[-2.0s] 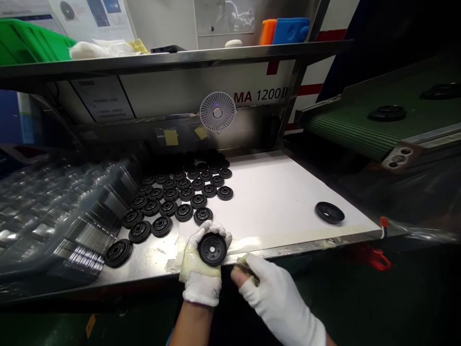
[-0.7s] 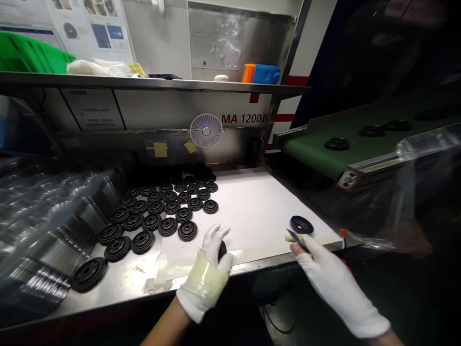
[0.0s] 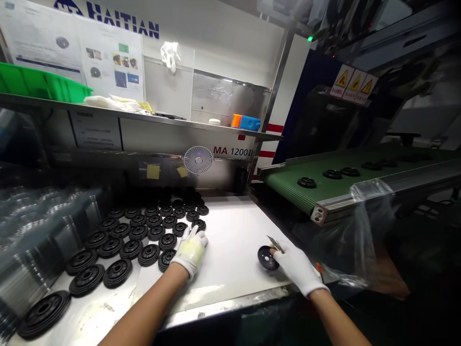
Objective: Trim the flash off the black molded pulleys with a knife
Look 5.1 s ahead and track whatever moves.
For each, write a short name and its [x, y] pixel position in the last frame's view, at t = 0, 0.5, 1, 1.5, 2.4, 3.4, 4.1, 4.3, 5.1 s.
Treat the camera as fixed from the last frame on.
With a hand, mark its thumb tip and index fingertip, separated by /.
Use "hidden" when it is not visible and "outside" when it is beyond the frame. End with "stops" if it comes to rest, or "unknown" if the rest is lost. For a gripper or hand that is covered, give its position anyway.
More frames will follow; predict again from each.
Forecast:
trimming knife: [276, 245] [215, 271] [197, 303] [194, 316] [193, 310] [195, 312] [185, 326] [194, 314] [182, 329]
black molded pulley: [198, 227] [191, 238] stops
black molded pulley: [268, 258] [194, 296] [176, 310] [177, 302] stops
left hand: [207, 247]/[214, 244] [190, 269]/[197, 263] [178, 284]/[179, 273] [177, 280]/[180, 263] [174, 280]/[176, 267] [176, 278]/[179, 270] [176, 276]/[176, 267] [175, 282]/[181, 270] [176, 277]/[177, 270]
right hand: [274, 249]/[271, 250] [213, 278]/[210, 281] [200, 306]/[201, 323] [197, 312]/[194, 330] [195, 314]/[194, 334] [197, 317]/[197, 337] [191, 328]/[188, 345] [196, 322]/[196, 341] [188, 331]/outside

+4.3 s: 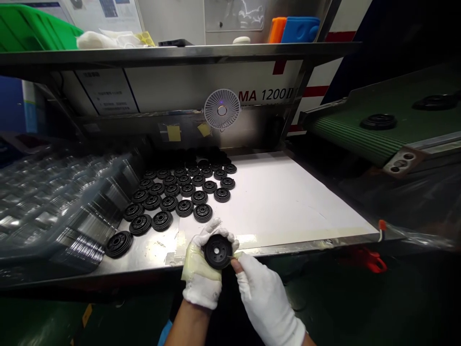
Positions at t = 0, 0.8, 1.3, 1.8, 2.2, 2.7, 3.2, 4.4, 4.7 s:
trimming knife: [233, 258] [224, 267] [241, 254] [223, 275] [235, 259] [265, 254] [291, 267] [283, 259] [272, 257]
black molded pulley: [218, 251] [217, 249] [214, 250] [211, 250] [214, 249] [220, 252] [220, 255] [216, 250] [217, 260]
left hand: [213, 232]/[217, 222] [212, 228]/[213, 222] [211, 229]/[213, 223] [207, 228]/[207, 226] [210, 226]/[210, 224] [205, 226]/[213, 218] [206, 231]/[214, 222] [205, 236]/[209, 227] [211, 235]/[218, 236]
right hand: [237, 264]/[237, 276] [230, 270]/[228, 281] [244, 259]/[246, 269] [227, 275]/[232, 292] [239, 262]/[243, 278] [264, 260]/[257, 257] [284, 256]/[274, 242] [244, 253]/[243, 257] [234, 251]/[235, 252]

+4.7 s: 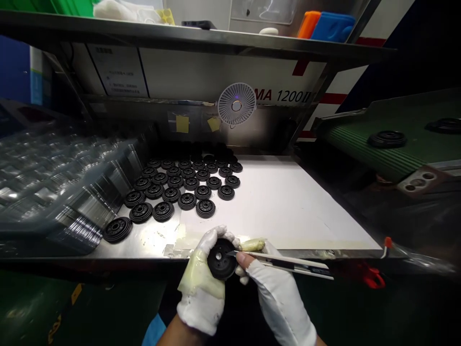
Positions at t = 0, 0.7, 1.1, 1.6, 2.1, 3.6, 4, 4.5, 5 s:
trimming knife: [279, 262] [276, 263] [274, 261] [271, 261] [271, 262] [287, 258] [285, 242] [288, 260] [287, 254]
black molded pulley: [221, 259] [222, 261] [222, 260] [221, 261] [220, 262] [229, 261] [239, 273] [237, 277] [237, 268]
left hand: [217, 232]/[224, 233] [222, 235]/[228, 240] [223, 236]/[230, 241] unknown
right hand: [240, 251]/[240, 252] [236, 257]/[239, 266] [235, 254]/[240, 264] [233, 256]/[235, 265] [232, 256]/[235, 263] [254, 250]/[265, 272] [257, 249]/[267, 264] [263, 276]/[267, 280] [260, 256]/[271, 280]

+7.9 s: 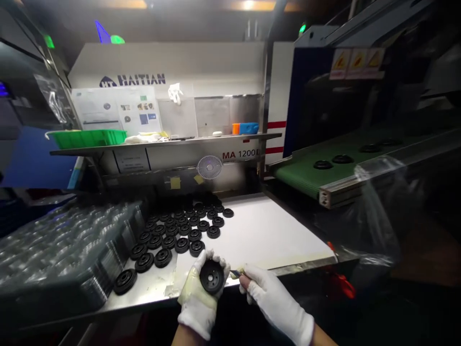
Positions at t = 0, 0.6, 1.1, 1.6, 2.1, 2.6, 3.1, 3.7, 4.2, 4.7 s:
trimming knife: [238, 275] [212, 263] [210, 256] [202, 284] [200, 264] [199, 259] [202, 259] [196, 265] [196, 265] [199, 264]
black molded pulley: [212, 277] [203, 263] [199, 268] [193, 279] [193, 264] [193, 262] [195, 263] stops
left hand: [211, 254]/[210, 255] [199, 239]/[199, 236] [192, 239]/[193, 235] [186, 256]/[189, 247] [185, 240]/[186, 233] [187, 234]/[188, 233] [188, 236]/[187, 234] stops
right hand: [240, 276]/[245, 292] [215, 261]/[216, 272] [213, 258]/[212, 267] [207, 283]/[207, 294] [203, 266]/[202, 276] [202, 260]/[203, 269] [205, 262]/[203, 268] [201, 265]/[200, 273] stops

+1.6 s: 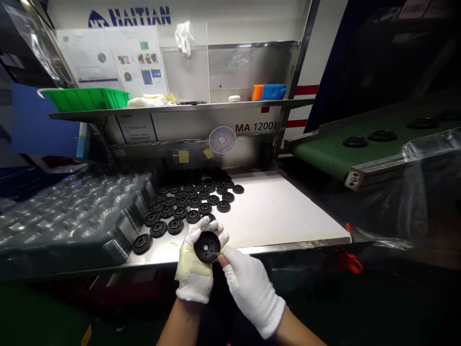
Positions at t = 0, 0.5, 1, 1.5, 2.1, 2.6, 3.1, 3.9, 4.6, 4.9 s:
trimming knife: [218, 255] [214, 236] [213, 230] [215, 231] [209, 235] [210, 235] [213, 234] [217, 235] [212, 241] [217, 241]
black molded pulley: [207, 247] [205, 228] [204, 223] [205, 225] [202, 224] [203, 225] [204, 226] [207, 230] [205, 229] [202, 229]
left hand: [203, 229]/[205, 221] [200, 213]/[200, 206] [201, 207]/[201, 206] [202, 209]/[201, 207] [198, 209]/[199, 208] [199, 212]/[198, 208] [201, 211]/[200, 209] [203, 217]/[205, 213] [203, 215]/[203, 214] [200, 216]/[200, 213]
right hand: [224, 254]/[223, 264] [218, 237]/[217, 246] [216, 231]/[217, 239] [219, 233]/[217, 239] [215, 236]/[214, 242] [214, 237]/[213, 244] [216, 237]/[215, 242] [221, 239]/[217, 241] [217, 242]/[217, 250] [218, 240]/[222, 250]

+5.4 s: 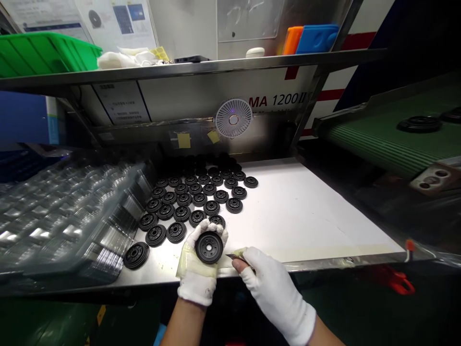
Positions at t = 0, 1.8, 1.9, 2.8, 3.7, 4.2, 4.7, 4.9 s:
trimming knife: [238, 258] [308, 261] [294, 256] [279, 268] [271, 264] [267, 262] [276, 258] [271, 257]
black molded pulley: [209, 247] [216, 256] [220, 264] [223, 270] [223, 270] [221, 271] [219, 269] [218, 268]
left hand: [205, 227]/[206, 225] [207, 232]/[221, 235] [211, 235]/[227, 242] [218, 266]/[222, 248] [212, 272]/[212, 248] [214, 270]/[212, 249] unknown
right hand: [239, 259]/[238, 264] [266, 245]/[263, 259] [256, 245]/[250, 251] [239, 264]/[238, 270] [233, 260]/[239, 285] [232, 259]/[236, 282] [243, 252]/[245, 262] [248, 252]/[254, 270]

